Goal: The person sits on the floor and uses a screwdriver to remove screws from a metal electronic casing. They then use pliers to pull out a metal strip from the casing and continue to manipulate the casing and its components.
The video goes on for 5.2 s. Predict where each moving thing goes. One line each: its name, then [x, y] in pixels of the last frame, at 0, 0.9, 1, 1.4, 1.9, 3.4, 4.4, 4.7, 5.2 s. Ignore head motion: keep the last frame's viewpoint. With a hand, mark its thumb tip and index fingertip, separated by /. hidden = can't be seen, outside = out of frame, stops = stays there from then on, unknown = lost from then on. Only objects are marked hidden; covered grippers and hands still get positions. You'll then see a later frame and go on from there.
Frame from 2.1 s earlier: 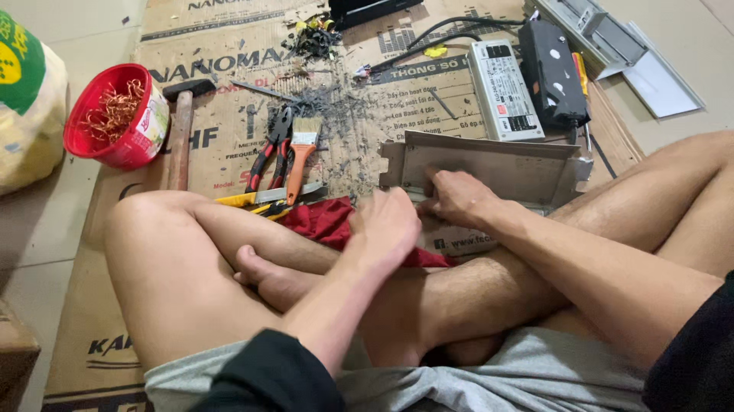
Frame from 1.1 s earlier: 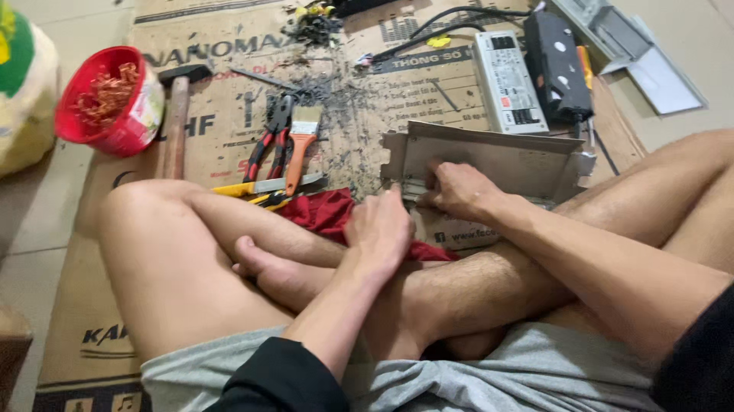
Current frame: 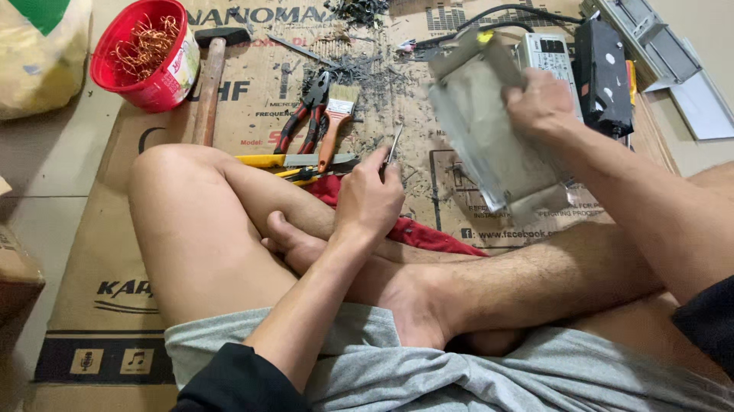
open grey metal casing: [495, 128] [525, 96] [503, 108] [474, 112] stops
small flat screwdriver: [390, 154] [394, 154] [396, 154] [414, 174] [464, 194] hidden [450, 151] hidden hidden
left hand: [393, 164]/[388, 146] [397, 165]/[393, 146] [397, 168]/[399, 167] [411, 187]/[416, 181] [453, 207]/[454, 210] [448, 192]/[445, 200] [436, 162]/[433, 166] [452, 190]/[451, 198] [446, 173]/[445, 180]
right hand: [517, 89]/[512, 93] [543, 112]/[547, 114] [529, 117]/[529, 121] [486, 158]/[489, 125] [500, 179]/[484, 125] [496, 174]/[486, 112] [500, 171]/[494, 127] [501, 170]/[494, 121] [497, 170]/[488, 122]

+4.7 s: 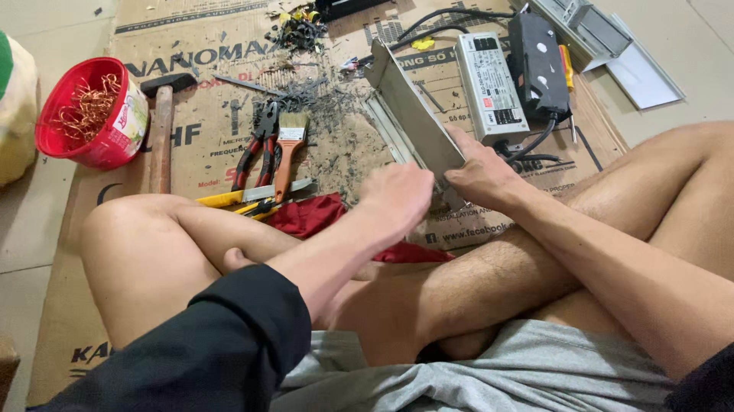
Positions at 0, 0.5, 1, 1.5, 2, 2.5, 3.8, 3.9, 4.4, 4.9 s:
small flat screwdriver: hidden hidden hidden [416, 188] [423, 189] hidden [402, 162] hidden hidden hidden
left hand: [406, 201]/[409, 208] [397, 186]/[399, 193] [402, 192]/[403, 196] [402, 204]/[400, 203] [409, 214]/[406, 217] [411, 210]/[406, 215] [389, 172]/[387, 183] [391, 166]/[387, 173] [394, 177]/[393, 189] [404, 211]/[407, 223]

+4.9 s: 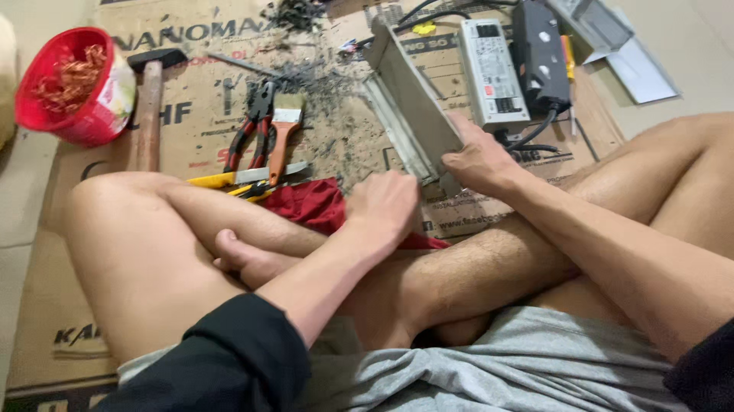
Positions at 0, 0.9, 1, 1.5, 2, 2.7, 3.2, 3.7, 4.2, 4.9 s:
open grey metal casing: [411, 105] [413, 107] [410, 105] [414, 105] [412, 106] [414, 104] [412, 104] [410, 104] [451, 79] [397, 117]
small flat screwdriver: hidden [417, 185] [420, 179] [427, 180] [432, 179] hidden hidden hidden [378, 165] hidden
left hand: [403, 195]/[406, 207] [400, 191]/[419, 196] [411, 193]/[423, 194] [418, 200]/[431, 202] [423, 205]/[431, 202] [406, 180]/[405, 191] [406, 184]/[405, 191] [406, 192]/[408, 196] [401, 172]/[398, 185] [390, 140]/[385, 157]
right hand: [439, 155]/[426, 119] [436, 157]/[423, 125] [441, 155]/[430, 130] [441, 155]/[430, 133] [438, 156]/[427, 135] [442, 155]/[434, 141] [441, 157]/[435, 141] [440, 156]/[431, 142] [462, 106]/[465, 102] [405, 142]/[426, 152]

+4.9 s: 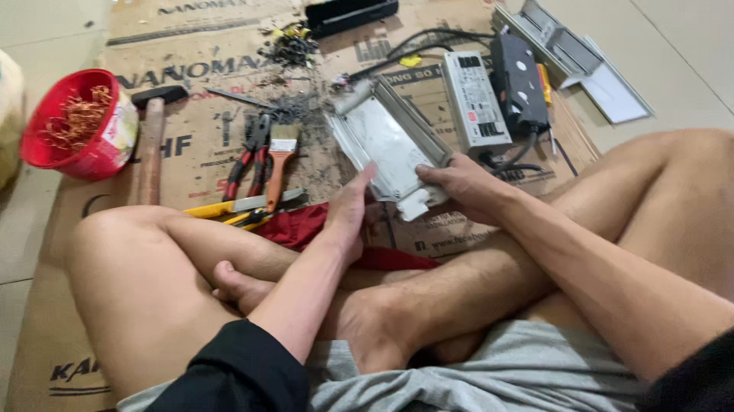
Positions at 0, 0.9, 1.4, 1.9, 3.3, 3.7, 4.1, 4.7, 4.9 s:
open grey metal casing: [388, 143] [401, 174] [396, 173] [394, 166] [394, 181] [394, 177] [400, 178] [404, 175] [397, 167]
small flat screwdriver: hidden hidden [342, 176] [340, 158] hidden hidden hidden hidden [363, 177]
left hand: [381, 165]/[378, 180] [368, 200]/[365, 202] [358, 192]/[348, 184] [350, 184]/[332, 158] [431, 161]/[436, 170] [436, 164]/[439, 173] [399, 160]/[401, 167] [379, 173]/[380, 176] [364, 189]/[368, 178]
right hand: [395, 167]/[417, 174] [427, 184]/[438, 183] [412, 185]/[430, 184] [400, 194]/[413, 187] [415, 197]/[423, 202] [410, 192]/[420, 202] [416, 179]/[424, 190] [426, 166]/[429, 175] [405, 156]/[420, 158]

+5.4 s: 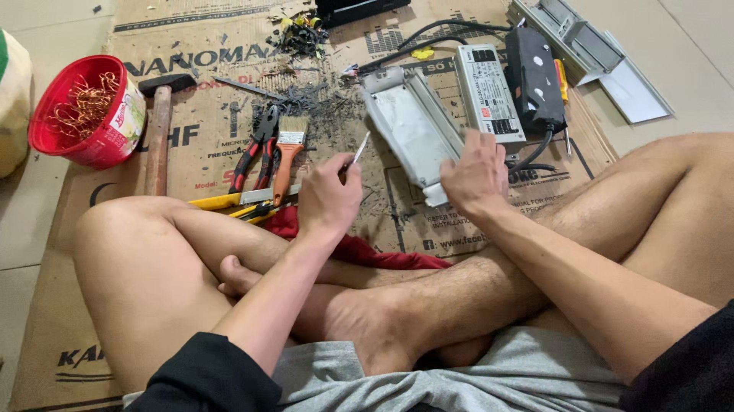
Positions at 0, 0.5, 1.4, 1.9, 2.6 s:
open grey metal casing: [413, 132] [412, 132] [380, 151] stops
small flat screwdriver: [356, 157] [362, 158] [370, 179] stops
left hand: [360, 169]/[361, 163] [363, 172]/[362, 166] [371, 193]/[375, 185] [350, 202]/[366, 194] [354, 194]/[354, 195]
right hand: [450, 162]/[459, 135] [412, 197]/[404, 166] [415, 163]/[421, 144] [441, 166]/[439, 172] [434, 171]/[440, 174]

